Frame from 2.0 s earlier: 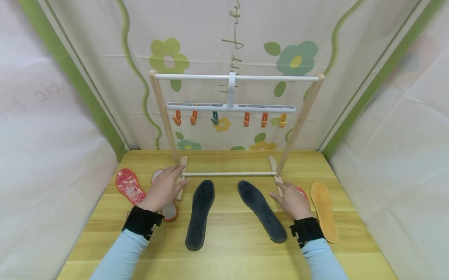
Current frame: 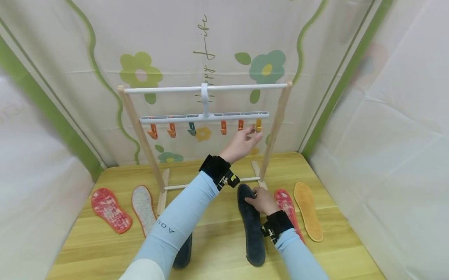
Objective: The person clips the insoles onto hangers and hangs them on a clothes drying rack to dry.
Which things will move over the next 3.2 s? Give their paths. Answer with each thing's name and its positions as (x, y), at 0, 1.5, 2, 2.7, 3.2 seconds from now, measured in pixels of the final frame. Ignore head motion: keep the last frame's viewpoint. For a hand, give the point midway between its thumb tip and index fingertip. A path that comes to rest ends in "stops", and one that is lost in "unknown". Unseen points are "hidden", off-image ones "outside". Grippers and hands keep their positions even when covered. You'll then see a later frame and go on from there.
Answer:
dark navy insole: (252, 224) (267, 203) (267, 205) (268, 208) (269, 204)
left hand: (259, 128) (245, 116) (243, 116) (245, 108) (257, 113)
right hand: (249, 200) (271, 187) (270, 188) (269, 188) (273, 188)

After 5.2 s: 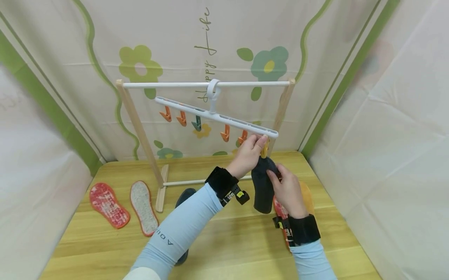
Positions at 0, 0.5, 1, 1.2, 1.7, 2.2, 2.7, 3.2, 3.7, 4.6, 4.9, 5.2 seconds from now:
dark navy insole: (263, 185) (263, 185) (262, 185) (262, 184) (261, 179) (259, 175) (257, 172) (253, 173) (256, 170) (255, 165) stops
left hand: (268, 140) (268, 140) (269, 141) (269, 141) (268, 138) (265, 138) (262, 142) (257, 147) (251, 153) (197, 186) (171, 209) (155, 229)
right hand: (269, 171) (269, 169) (268, 168) (267, 168) (267, 165) (266, 163) (265, 165) (262, 167) (269, 174) (279, 204) (281, 215) (282, 221)

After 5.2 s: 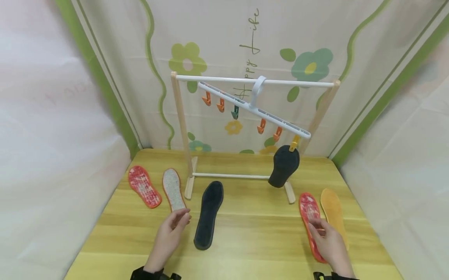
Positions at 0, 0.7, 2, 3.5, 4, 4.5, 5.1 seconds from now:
yellow insole: (334, 215) (334, 215) (333, 217) (339, 204) (337, 200) (316, 195) (292, 193)
left hand: (188, 213) (207, 209) (229, 196) (269, 139) (276, 127) (282, 127) (288, 134)
right hand: (311, 224) (324, 219) (340, 206) (352, 197) (349, 195) (324, 191) (295, 190)

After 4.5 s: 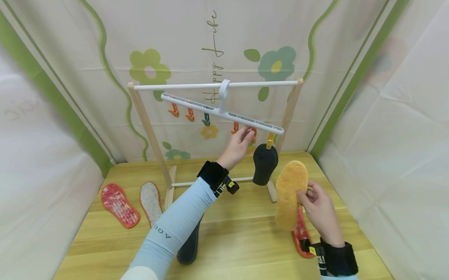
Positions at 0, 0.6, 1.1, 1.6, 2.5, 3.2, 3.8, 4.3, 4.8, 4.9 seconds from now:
yellow insole: (290, 195) (266, 196) (260, 186) (258, 182) (255, 179) (253, 169) (250, 163) (252, 161) stops
left hand: (254, 128) (260, 134) (264, 134) (263, 135) (260, 135) (258, 134) (254, 134) (251, 135) (247, 140) (244, 141)
right hand: (300, 188) (273, 190) (267, 180) (265, 175) (262, 170) (259, 171) (256, 171) (259, 175) (269, 184) (272, 185)

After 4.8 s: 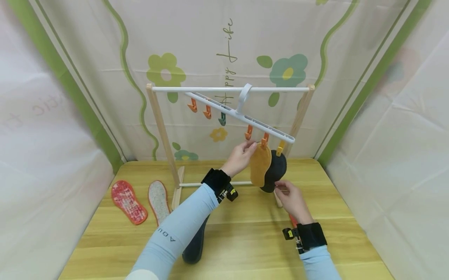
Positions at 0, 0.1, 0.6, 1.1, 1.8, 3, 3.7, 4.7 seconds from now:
red patterned insole: (294, 222) (294, 222) (294, 222) (294, 222) (294, 222) (291, 225) (291, 224) (291, 206)
left hand: (256, 143) (254, 144) (232, 158) (208, 177) (189, 203) (175, 226) (173, 228) (178, 223)
right hand: (277, 187) (280, 189) (291, 195) (300, 203) (306, 210) (299, 213) (302, 207) (309, 197)

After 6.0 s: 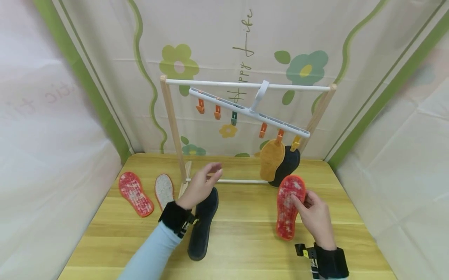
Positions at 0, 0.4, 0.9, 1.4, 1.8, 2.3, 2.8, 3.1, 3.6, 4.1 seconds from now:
red patterned insole: (288, 206) (288, 206) (285, 207) (285, 207) (280, 202) (269, 192) (263, 182) (261, 178) (257, 176) (257, 174)
left hand: (222, 168) (240, 138) (261, 126) (268, 127) (267, 130) (270, 130) stops
right hand: (295, 195) (294, 196) (291, 196) (290, 196) (283, 190) (273, 181) (267, 170) (264, 166) (262, 163) (262, 160)

